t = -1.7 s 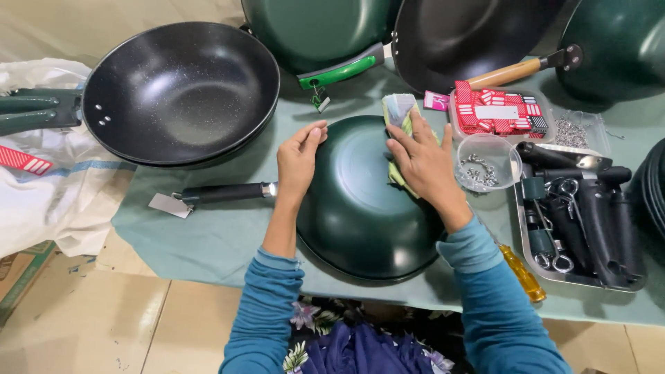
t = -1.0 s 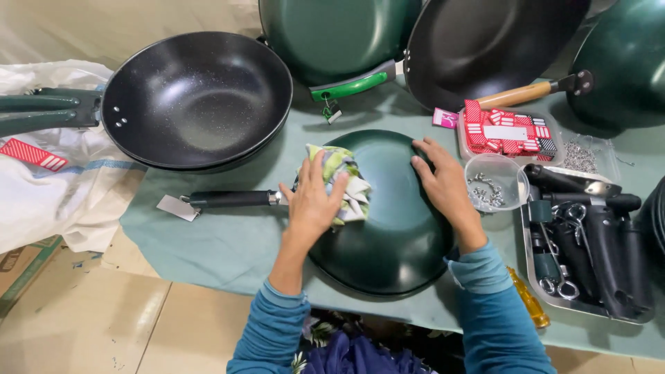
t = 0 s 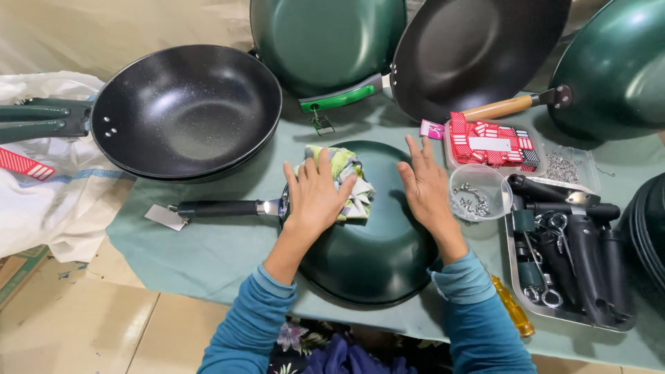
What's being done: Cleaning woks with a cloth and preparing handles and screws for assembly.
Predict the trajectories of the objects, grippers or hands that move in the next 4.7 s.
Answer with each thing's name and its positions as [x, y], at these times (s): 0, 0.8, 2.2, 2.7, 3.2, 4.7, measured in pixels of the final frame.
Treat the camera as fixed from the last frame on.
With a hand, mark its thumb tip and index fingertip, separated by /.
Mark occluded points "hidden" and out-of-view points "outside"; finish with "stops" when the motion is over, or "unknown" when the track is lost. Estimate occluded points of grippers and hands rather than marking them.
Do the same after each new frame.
green and grey striped cloth: [339, 183] [350, 162] [438, 238] [421, 226] [355, 253] [348, 206]
left hand: [352, 176]/[322, 151] [342, 139]/[334, 113] [357, 139]/[352, 141] [347, 117]/[340, 130] [346, 120]/[350, 119] [344, 124]/[338, 130]
right hand: [400, 160]/[408, 135] [333, 168]/[331, 149] [408, 259]/[419, 230] [424, 233]/[420, 207] [345, 293]/[345, 266] [335, 230]/[332, 204]

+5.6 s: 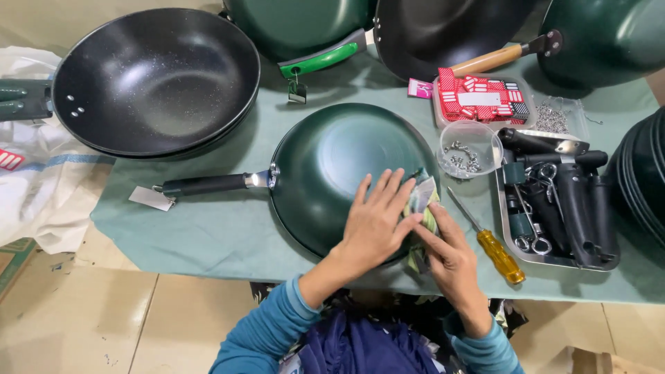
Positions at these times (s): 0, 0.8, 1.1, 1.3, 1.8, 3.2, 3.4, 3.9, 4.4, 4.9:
green wok with black handle and speckled interior: [354, 184] [354, 184] [354, 184] [354, 184] [351, 186] [340, 167] [340, 146] [350, 118] [369, 113] [380, 143]
green and grey striped cloth: [422, 213] [440, 264] [402, 280] stops
left hand: [422, 216]/[414, 180] [449, 241]/[449, 211] [415, 208]/[412, 180] [384, 188]/[376, 163] [299, 179]/[298, 156] [262, 208]/[253, 192] [250, 192]/[251, 173] [264, 181]/[262, 164] [267, 172]/[264, 151] [269, 167]/[255, 140]
right hand: [428, 235]/[414, 225] [449, 200]/[442, 182] [404, 147]/[403, 127] [378, 115]/[382, 106] [351, 91]/[361, 100] [331, 57]/[353, 75] [338, 32]/[358, 46] [367, 5]/[376, 11] [432, 17]/outside [467, 124]/[484, 79]

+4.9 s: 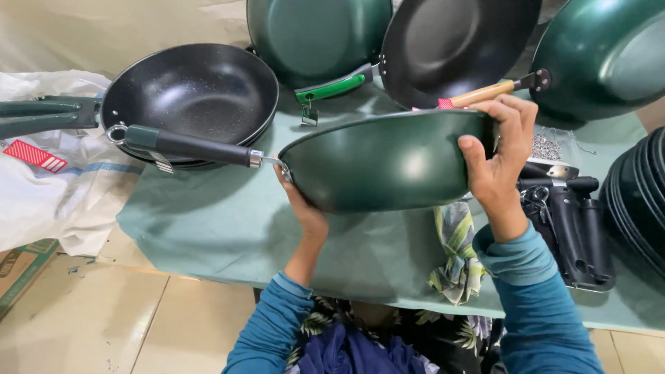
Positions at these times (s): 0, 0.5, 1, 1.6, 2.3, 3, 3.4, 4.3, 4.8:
green wok with black handle and speckled interior: [387, 161] [382, 186] [373, 184] [370, 185] [371, 183] [371, 183] [362, 184] [374, 190] [370, 188]
green and grey striped cloth: [456, 255] [456, 255] [456, 255] [456, 255] [470, 247] [257, 178] [146, 190] [293, 189] [328, 172]
left hand: [286, 180]/[274, 156] [277, 182]/[270, 158] [281, 193]/[274, 167] [286, 214]/[294, 198] [388, 280]/[402, 269] [207, 214]/[213, 202] [177, 221]/[200, 204] [276, 202]/[267, 187] [284, 197]/[276, 185]
right hand: [461, 143]/[476, 107] [457, 216]/[464, 202] [423, 251]/[429, 242] [444, 250]/[445, 238] [488, 258]/[485, 235] [329, 194]/[301, 176] [215, 203]/[185, 206] [332, 230]/[302, 202] [350, 205]/[332, 176]

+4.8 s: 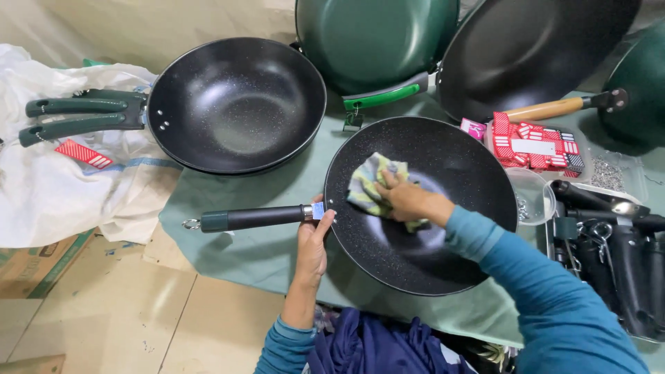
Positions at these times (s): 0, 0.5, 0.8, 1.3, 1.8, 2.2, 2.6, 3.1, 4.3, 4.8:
green and grey striped cloth: [380, 188] [437, 196] [372, 227] [411, 187] [423, 243] [374, 203] [424, 221] [401, 248] [386, 194] [355, 221]
right hand: [393, 216]/[375, 184] [447, 213]/[433, 199] [394, 244]/[363, 231] [419, 212]/[404, 185] [436, 267]/[419, 245] [365, 231]/[357, 196] [427, 236]/[410, 214] [419, 267]/[385, 255] [379, 226]/[372, 191] [361, 235]/[332, 213]

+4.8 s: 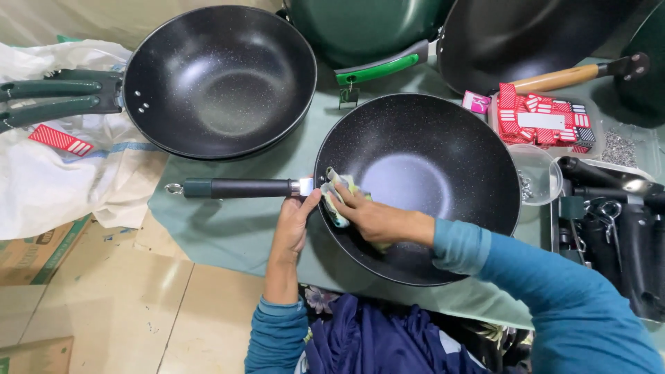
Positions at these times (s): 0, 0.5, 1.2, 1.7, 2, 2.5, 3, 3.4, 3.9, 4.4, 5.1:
green and grey striped cloth: [348, 203] [436, 130] [374, 168] [382, 233] [403, 159] [375, 228] [341, 205] [331, 160] [418, 113] [477, 159] [439, 209]
right hand: [354, 218]/[323, 195] [425, 145]/[406, 130] [371, 181]/[362, 164] [372, 226]/[379, 235] [395, 157]/[399, 157] [375, 227]/[368, 223] [338, 204]/[321, 192] [329, 157]/[309, 141] [417, 97]/[415, 83] [491, 146]/[497, 129] [438, 214]/[439, 211]

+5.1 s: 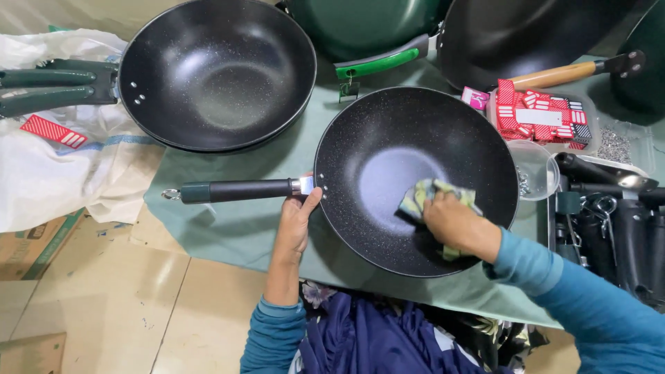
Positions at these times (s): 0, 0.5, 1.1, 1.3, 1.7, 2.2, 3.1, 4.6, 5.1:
green and grey striped cloth: [436, 208] [354, 227] [391, 221] [349, 211] [374, 235] [415, 169] [463, 219] [421, 193] [399, 190]
left hand: [321, 189]/[313, 173] [321, 189]/[315, 175] [320, 190]/[313, 175] [319, 189]/[313, 174] [320, 190]/[314, 175] [321, 192]/[315, 178] [391, 215]/[401, 205] [423, 214]/[440, 194] [400, 210]/[418, 188]
right hand: [435, 213]/[436, 209] [347, 235]/[325, 218] [393, 220]/[383, 206] [344, 209]/[338, 197] [368, 239]/[356, 234] [416, 193]/[394, 160] [532, 202]/[538, 180] [516, 231]/[527, 205] [517, 229]/[529, 202]

